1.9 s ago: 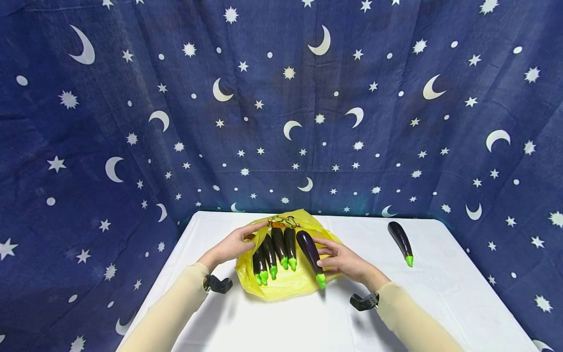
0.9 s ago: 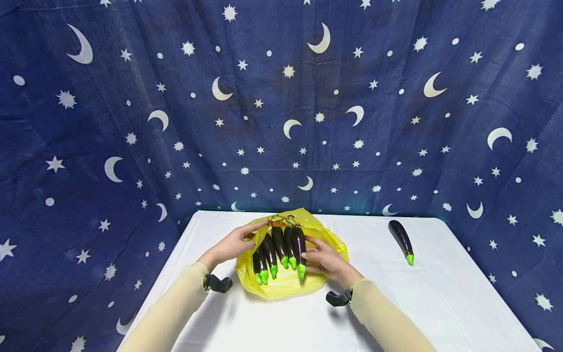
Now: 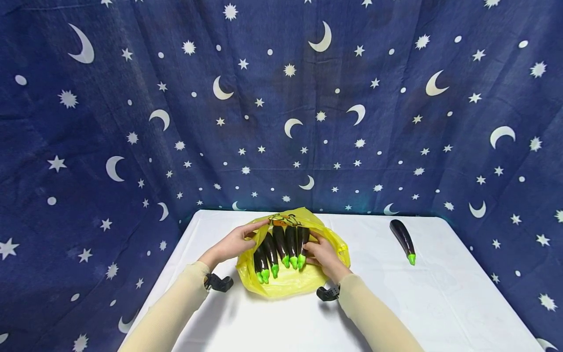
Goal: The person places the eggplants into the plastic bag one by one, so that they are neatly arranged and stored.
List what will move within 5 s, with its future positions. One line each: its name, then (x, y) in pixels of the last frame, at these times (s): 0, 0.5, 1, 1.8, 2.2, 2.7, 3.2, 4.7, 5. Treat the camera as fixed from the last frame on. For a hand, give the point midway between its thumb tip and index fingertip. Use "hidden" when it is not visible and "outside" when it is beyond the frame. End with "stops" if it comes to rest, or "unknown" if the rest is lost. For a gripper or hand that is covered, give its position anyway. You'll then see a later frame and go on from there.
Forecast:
right hand: (309, 239) (309, 238) (307, 240) (308, 243) (309, 245) (308, 247) (323, 242) (401, 230) (406, 230)

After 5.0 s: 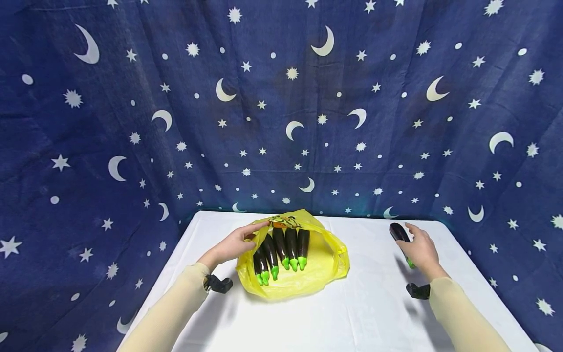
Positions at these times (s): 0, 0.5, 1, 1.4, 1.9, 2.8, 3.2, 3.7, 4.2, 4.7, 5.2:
dark purple eggplant with green stem: (403, 242) (403, 242) (402, 240) (403, 241) (402, 245) (401, 246) (398, 244) (391, 238) (383, 231) (370, 227) (358, 227)
right hand: (406, 233) (413, 239) (414, 241) (414, 244) (414, 244) (411, 245) (408, 243) (400, 236) (389, 230) (377, 227) (365, 227)

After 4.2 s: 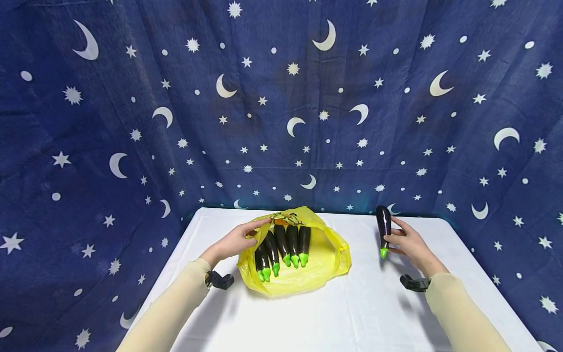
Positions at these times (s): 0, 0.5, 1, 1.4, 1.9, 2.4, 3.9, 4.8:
dark purple eggplant with green stem: (384, 229) (372, 225) (359, 224) (351, 227) (341, 233) (329, 246) (314, 248) (316, 245)
right hand: (391, 228) (378, 225) (367, 225) (359, 227) (348, 233) (336, 245) (319, 247) (321, 244)

